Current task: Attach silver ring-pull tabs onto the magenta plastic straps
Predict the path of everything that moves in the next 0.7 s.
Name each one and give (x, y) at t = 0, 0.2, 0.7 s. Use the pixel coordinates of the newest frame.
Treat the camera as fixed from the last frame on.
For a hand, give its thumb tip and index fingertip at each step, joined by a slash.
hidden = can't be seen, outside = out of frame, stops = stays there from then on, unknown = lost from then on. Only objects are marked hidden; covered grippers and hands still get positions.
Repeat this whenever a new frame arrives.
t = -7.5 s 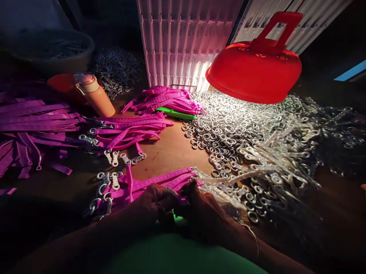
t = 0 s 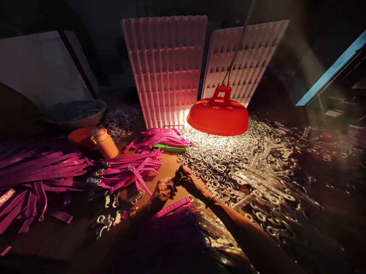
magenta plastic strap: (172, 186) (171, 187) (179, 231)
silver ring-pull tab: (178, 177) (178, 186) hidden
left hand: (179, 178)/(178, 187) (177, 185)/(173, 194) (182, 226)/(178, 248)
right hand: (179, 175)/(179, 178) (176, 190)/(176, 187) (182, 243)/(183, 239)

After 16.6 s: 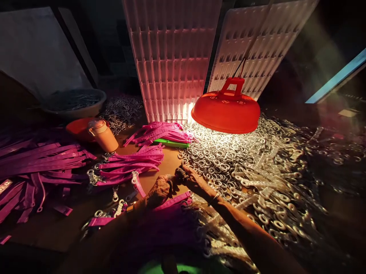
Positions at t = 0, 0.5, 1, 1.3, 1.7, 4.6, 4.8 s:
magenta plastic strap: hidden (179, 229) (185, 245) (179, 238) (183, 241) hidden hidden
right hand: (181, 173)/(181, 177) (185, 251)/(180, 229) (188, 258)/(185, 247) (192, 262)/(190, 253) (190, 250)/(188, 240) (192, 159)/(192, 162) unknown

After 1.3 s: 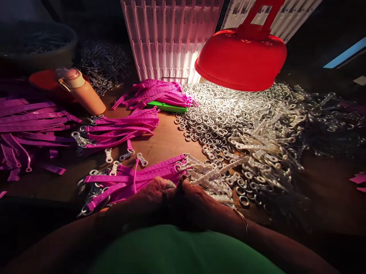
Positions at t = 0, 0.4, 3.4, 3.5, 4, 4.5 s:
right hand: (184, 206)/(183, 200) (183, 198)/(181, 191) (190, 121)/(190, 124) unknown

